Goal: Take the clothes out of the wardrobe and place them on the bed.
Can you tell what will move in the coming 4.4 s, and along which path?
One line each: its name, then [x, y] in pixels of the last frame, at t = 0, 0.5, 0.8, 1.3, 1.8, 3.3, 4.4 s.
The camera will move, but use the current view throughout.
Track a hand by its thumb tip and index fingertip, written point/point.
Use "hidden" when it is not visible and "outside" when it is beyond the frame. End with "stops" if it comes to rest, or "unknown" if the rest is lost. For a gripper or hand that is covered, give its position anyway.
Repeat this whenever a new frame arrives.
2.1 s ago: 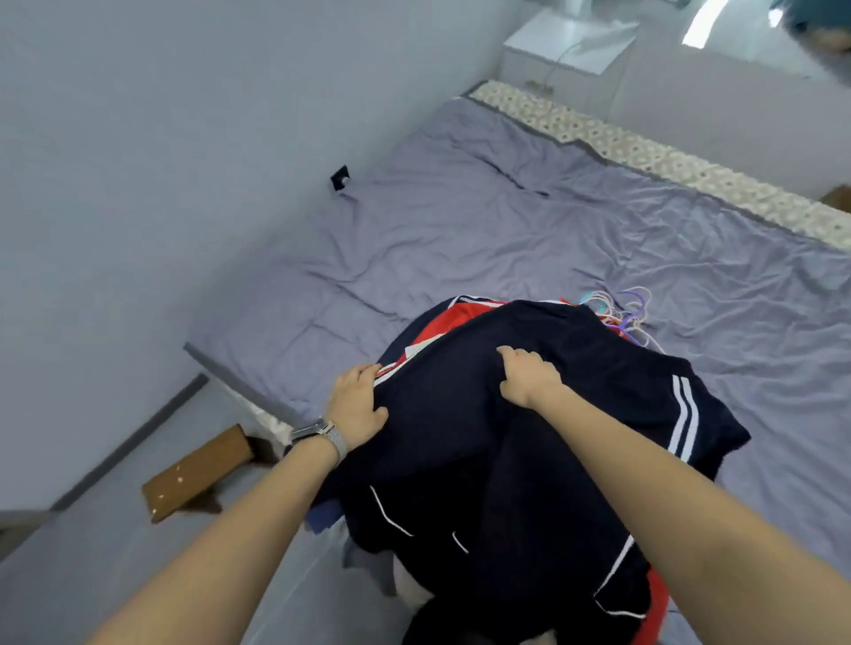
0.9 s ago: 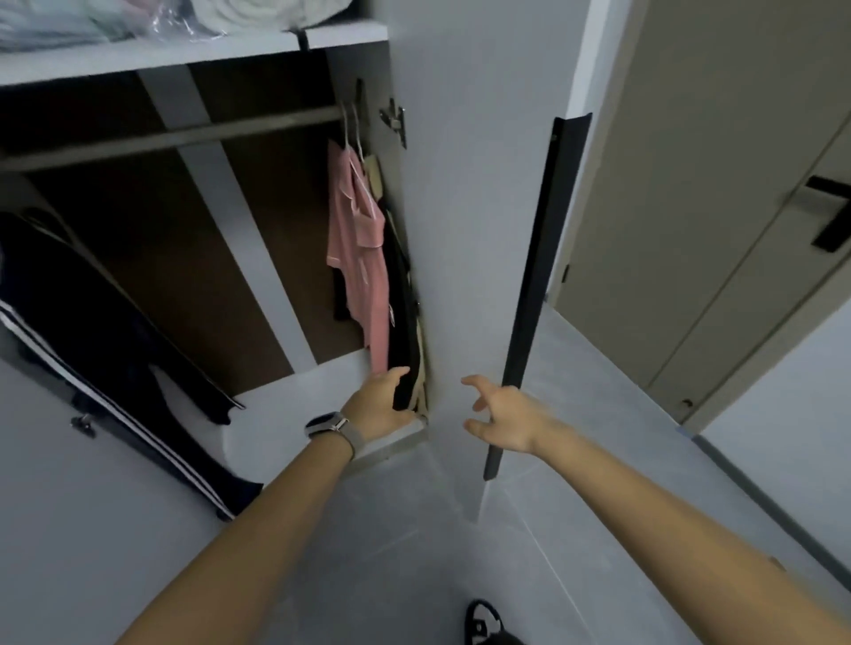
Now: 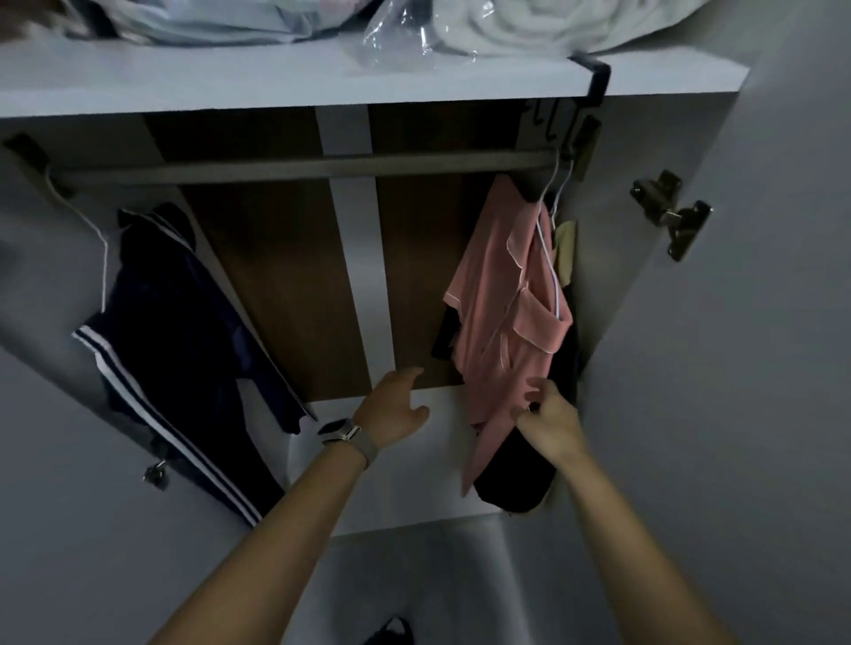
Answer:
pink pajama shirt on hanger: [509, 319] [505, 316] [487, 305] [440, 336] [454, 351] [453, 364] [457, 336]
left hand: [427, 407]/[418, 367] [412, 354]/[401, 330] [405, 343]/[394, 320] [390, 288]/[386, 281] [464, 221]/[451, 237] [443, 225]/[441, 228] [391, 275]/[400, 277]
right hand: [514, 411]/[527, 383] [526, 296]/[554, 274] [500, 258]/[497, 263] [451, 268]/[441, 280] [487, 267]/[481, 280] [470, 275]/[466, 295] [477, 270]/[497, 250]

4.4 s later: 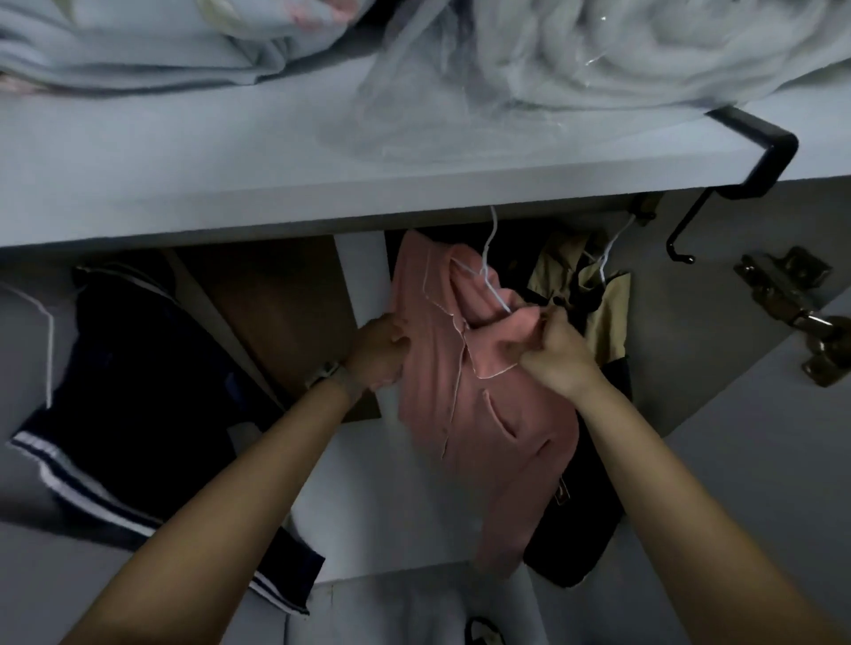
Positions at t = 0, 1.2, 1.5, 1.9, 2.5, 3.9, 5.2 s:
pink pajama shirt on hanger: [479, 392] [368, 435] [364, 440] [386, 475] [445, 588] hidden hidden
navy track pants on white hanger: [140, 406] [155, 443] [152, 452] [235, 426] [366, 485] hidden hidden
left hand: [402, 340]/[412, 339] [79, 424]/[62, 412] [101, 380]/[95, 401] [207, 410]/[191, 468] [357, 552]/[382, 558] unknown
right hand: [511, 345]/[535, 314] [322, 416]/[304, 395] [329, 438]/[329, 438] [341, 469]/[332, 470] [366, 517]/[384, 486] unknown

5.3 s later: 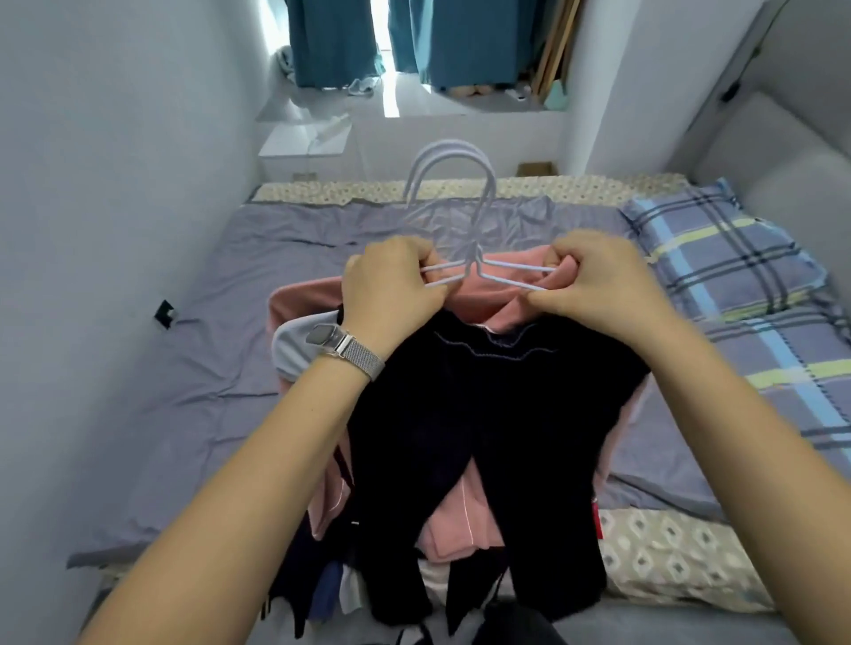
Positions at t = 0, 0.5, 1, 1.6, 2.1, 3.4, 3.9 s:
pink pajama shirt on hanger: [463, 512] [456, 505] [357, 388] stops
navy track pants on white hanger: [479, 419] [473, 375] [446, 406] stops
left hand: [459, 273]/[425, 286] [415, 320]/[402, 299] [387, 365]/[376, 358] outside unknown
right hand: [526, 298]/[562, 289] [488, 287]/[507, 284] [449, 328]/[444, 316] [242, 621]/[231, 624] unknown

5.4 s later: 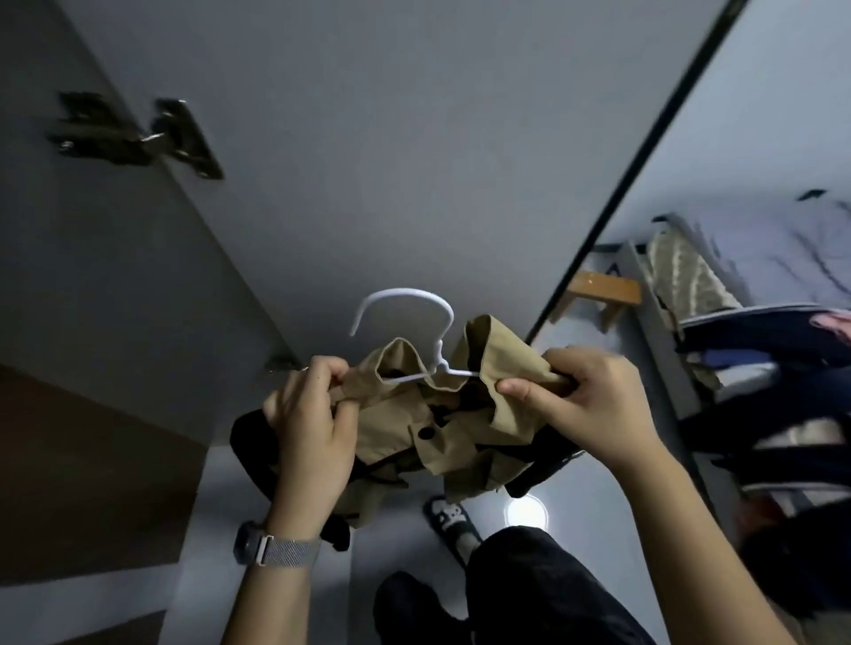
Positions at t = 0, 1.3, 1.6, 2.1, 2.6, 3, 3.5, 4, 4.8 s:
khaki and black jacket on hanger: [425, 426] outside outside outside outside outside outside stops
left hand: [348, 397]/[356, 381] outside outside outside outside outside outside outside outside
right hand: [499, 387]/[573, 399] outside outside outside outside outside outside outside outside

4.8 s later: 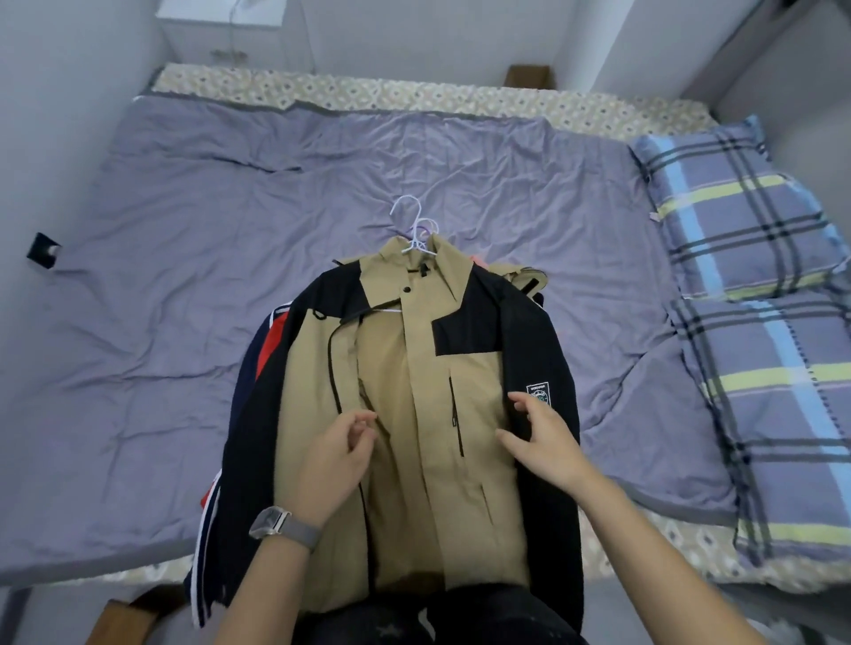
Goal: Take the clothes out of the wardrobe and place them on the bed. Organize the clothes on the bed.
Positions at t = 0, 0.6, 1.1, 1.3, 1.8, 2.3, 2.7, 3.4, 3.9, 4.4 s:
navy track pants on white hanger: [448, 325] [448, 325] [448, 325] [448, 325] [448, 325] [448, 325] [448, 325] [448, 325] [430, 426] [433, 430]
khaki and black jacket on hanger: [406, 426] [412, 434] [430, 452] [444, 477] [542, 529] [794, 498] [716, 473] [645, 412] stops
left hand: [372, 429]/[380, 418] [419, 436]/[423, 419] [385, 383]/[369, 360] [400, 362]/[383, 324] [593, 491]/[561, 483] outside [811, 349]/[769, 365] [568, 342]/[558, 332] [379, 364]/[378, 352] [367, 333]/[348, 300]
right hand: [497, 435]/[508, 396] [471, 288]/[474, 281] [526, 347]/[551, 377] [588, 390]/[609, 413] [833, 539]/[833, 547] outside outside [636, 328]/[617, 318] [473, 312]/[480, 295] [474, 348]/[521, 366]

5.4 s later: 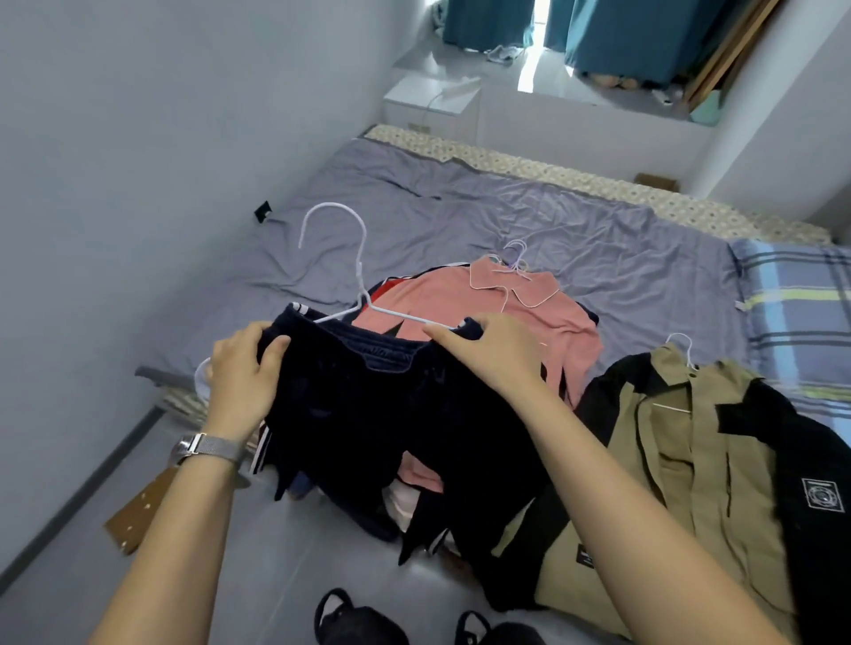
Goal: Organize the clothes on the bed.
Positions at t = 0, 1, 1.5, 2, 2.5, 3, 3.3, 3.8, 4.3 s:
pink pajama shirt on hanger: [499, 313] [499, 313] [499, 313] [499, 313] [499, 313] [499, 313] [499, 313] [499, 313] [486, 329]
navy track pants on white hanger: [399, 419] [238, 311] [222, 248] [282, 283] [301, 294] stops
left hand: [280, 332]/[278, 335] [132, 189]/[135, 197] [141, 126]/[145, 133] [233, 200]/[242, 194] [288, 238]/[304, 227] [394, 268]/[405, 260] [432, 273]/[432, 257] [463, 280]/[457, 258] [468, 262]/[458, 251]
right hand: [432, 325]/[485, 350] [237, 198]/[269, 221] [232, 153]/[244, 159] [318, 208]/[333, 195] [390, 280]/[406, 273] [500, 321]/[521, 315] [533, 311]/[558, 300] [534, 309]/[561, 290] [527, 298]/[547, 317]

